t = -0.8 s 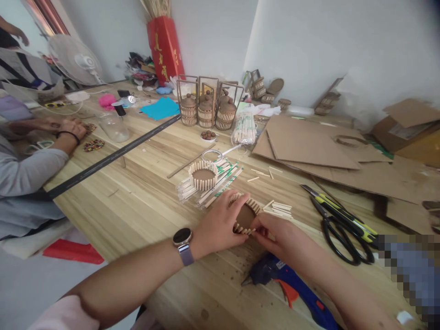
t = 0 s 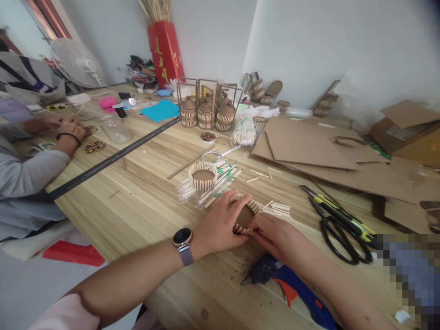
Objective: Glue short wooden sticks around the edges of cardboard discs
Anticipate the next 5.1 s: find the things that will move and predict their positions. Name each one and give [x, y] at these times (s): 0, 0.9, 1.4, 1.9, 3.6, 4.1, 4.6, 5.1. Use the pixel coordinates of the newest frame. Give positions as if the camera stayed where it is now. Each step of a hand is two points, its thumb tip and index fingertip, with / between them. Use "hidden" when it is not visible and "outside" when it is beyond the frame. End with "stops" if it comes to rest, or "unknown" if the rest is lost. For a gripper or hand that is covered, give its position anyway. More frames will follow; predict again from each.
blue hot glue gun: [287, 276] [287, 276] [287, 271] [319, 247] [301, 257] stops
right hand: [253, 230]/[253, 238] [260, 229]/[251, 223] [297, 295]/[297, 287] [315, 265]/[310, 265] [282, 257]/[278, 253] [282, 259]/[276, 253] [282, 260]/[276, 256] [283, 259]/[278, 256]

